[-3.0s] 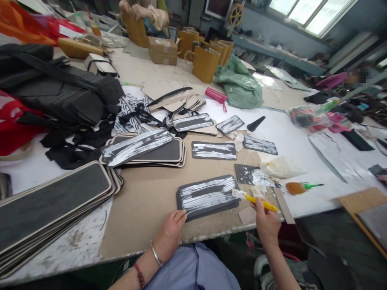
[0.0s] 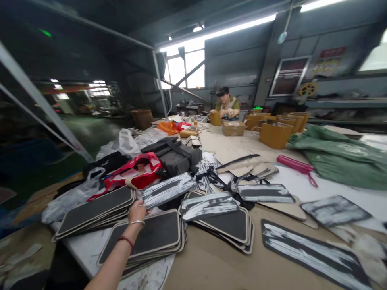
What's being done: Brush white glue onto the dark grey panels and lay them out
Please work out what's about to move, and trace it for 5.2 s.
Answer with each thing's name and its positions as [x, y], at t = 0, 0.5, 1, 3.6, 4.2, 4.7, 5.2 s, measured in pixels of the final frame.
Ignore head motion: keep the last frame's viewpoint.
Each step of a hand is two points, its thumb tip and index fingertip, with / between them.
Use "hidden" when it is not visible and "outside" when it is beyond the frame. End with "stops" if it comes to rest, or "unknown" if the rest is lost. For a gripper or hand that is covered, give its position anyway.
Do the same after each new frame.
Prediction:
dark grey panel: [169, 190] [165, 197] stops
left hand: [147, 201]/[145, 201] [182, 246]/[178, 245] outside outside outside outside outside

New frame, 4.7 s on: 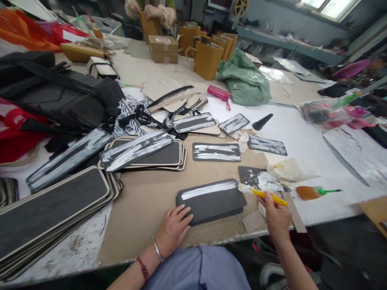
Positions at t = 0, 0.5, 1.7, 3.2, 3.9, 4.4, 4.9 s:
yellow-handled glue brush: [263, 194] [230, 223] [266, 212] [202, 212] [234, 206] [251, 201] [266, 196]
left hand: [187, 224]/[193, 217] [179, 219]/[191, 215] [177, 219]/[188, 215] [178, 226]/[184, 217] [176, 226]/[183, 218] [176, 225]/[184, 218] [181, 220]/[184, 217]
right hand: [267, 194]/[264, 194] [229, 229]/[226, 220] [272, 213]/[270, 212] [205, 213]/[204, 209] [234, 207]/[235, 205] unknown

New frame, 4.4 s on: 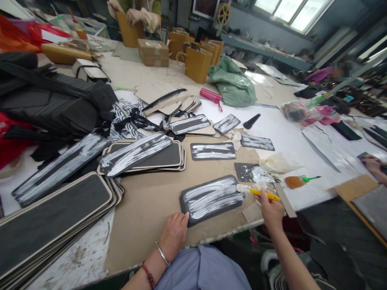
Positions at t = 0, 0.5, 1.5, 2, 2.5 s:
yellow-handled glue brush: [251, 192] [262, 187] [242, 199] [215, 206] [253, 205]
dark grey panel: [212, 198] [218, 197] [224, 196] [221, 196] [217, 199]
left hand: [184, 223]/[190, 215] [188, 217]/[190, 214] [194, 211]/[189, 215] [195, 214]/[191, 213] [185, 215]/[187, 219]

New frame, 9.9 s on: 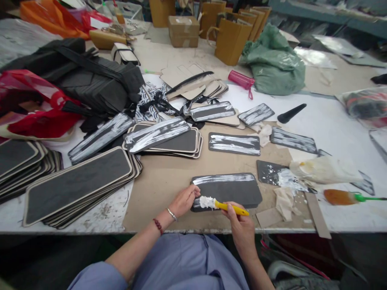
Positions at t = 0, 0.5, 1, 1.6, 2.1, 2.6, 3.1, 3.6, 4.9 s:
yellow-handled glue brush: [224, 206] [289, 209] [248, 219] [211, 201] [225, 191] [238, 198] [252, 206] [242, 208] [339, 179]
dark grey panel: [226, 191] [226, 191] [226, 192] [225, 192] [225, 193] [225, 193] [225, 193] [212, 184] [143, 198]
left hand: [194, 194]/[200, 193] [196, 196]/[200, 195] [197, 197]/[192, 200] [194, 199]/[191, 202] [193, 200]/[192, 202] [194, 200]/[192, 202] [195, 201]/[193, 202] [175, 203]/[176, 203] [203, 207]/[208, 197]
right hand: [230, 206]/[226, 205] [298, 208]/[292, 207] [246, 224]/[243, 215] [221, 206]/[217, 202] [229, 191]/[227, 189] unknown

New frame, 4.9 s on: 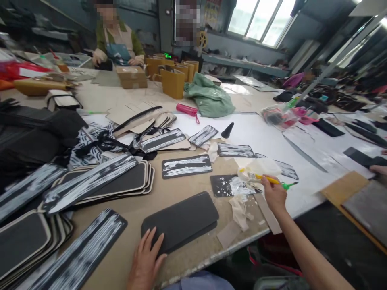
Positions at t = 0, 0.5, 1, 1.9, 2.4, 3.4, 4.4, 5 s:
yellow-handled glue brush: [261, 178] [250, 172] [248, 205] [210, 203] [192, 232] [237, 211] [213, 223] [159, 241]
left hand: [159, 251]/[163, 236] [158, 253]/[164, 236] [155, 262]/[159, 246] [150, 263]/[159, 248] [140, 247]/[150, 236] [139, 255]/[150, 243] [146, 247]/[142, 247] [143, 252]/[141, 253]
right hand: [266, 178]/[264, 177] [251, 174]/[249, 173] [248, 203]/[248, 202] [212, 199]/[214, 200] [196, 228]/[198, 226] [238, 209]/[237, 207] [211, 233]/[206, 223] [165, 238]/[166, 234]

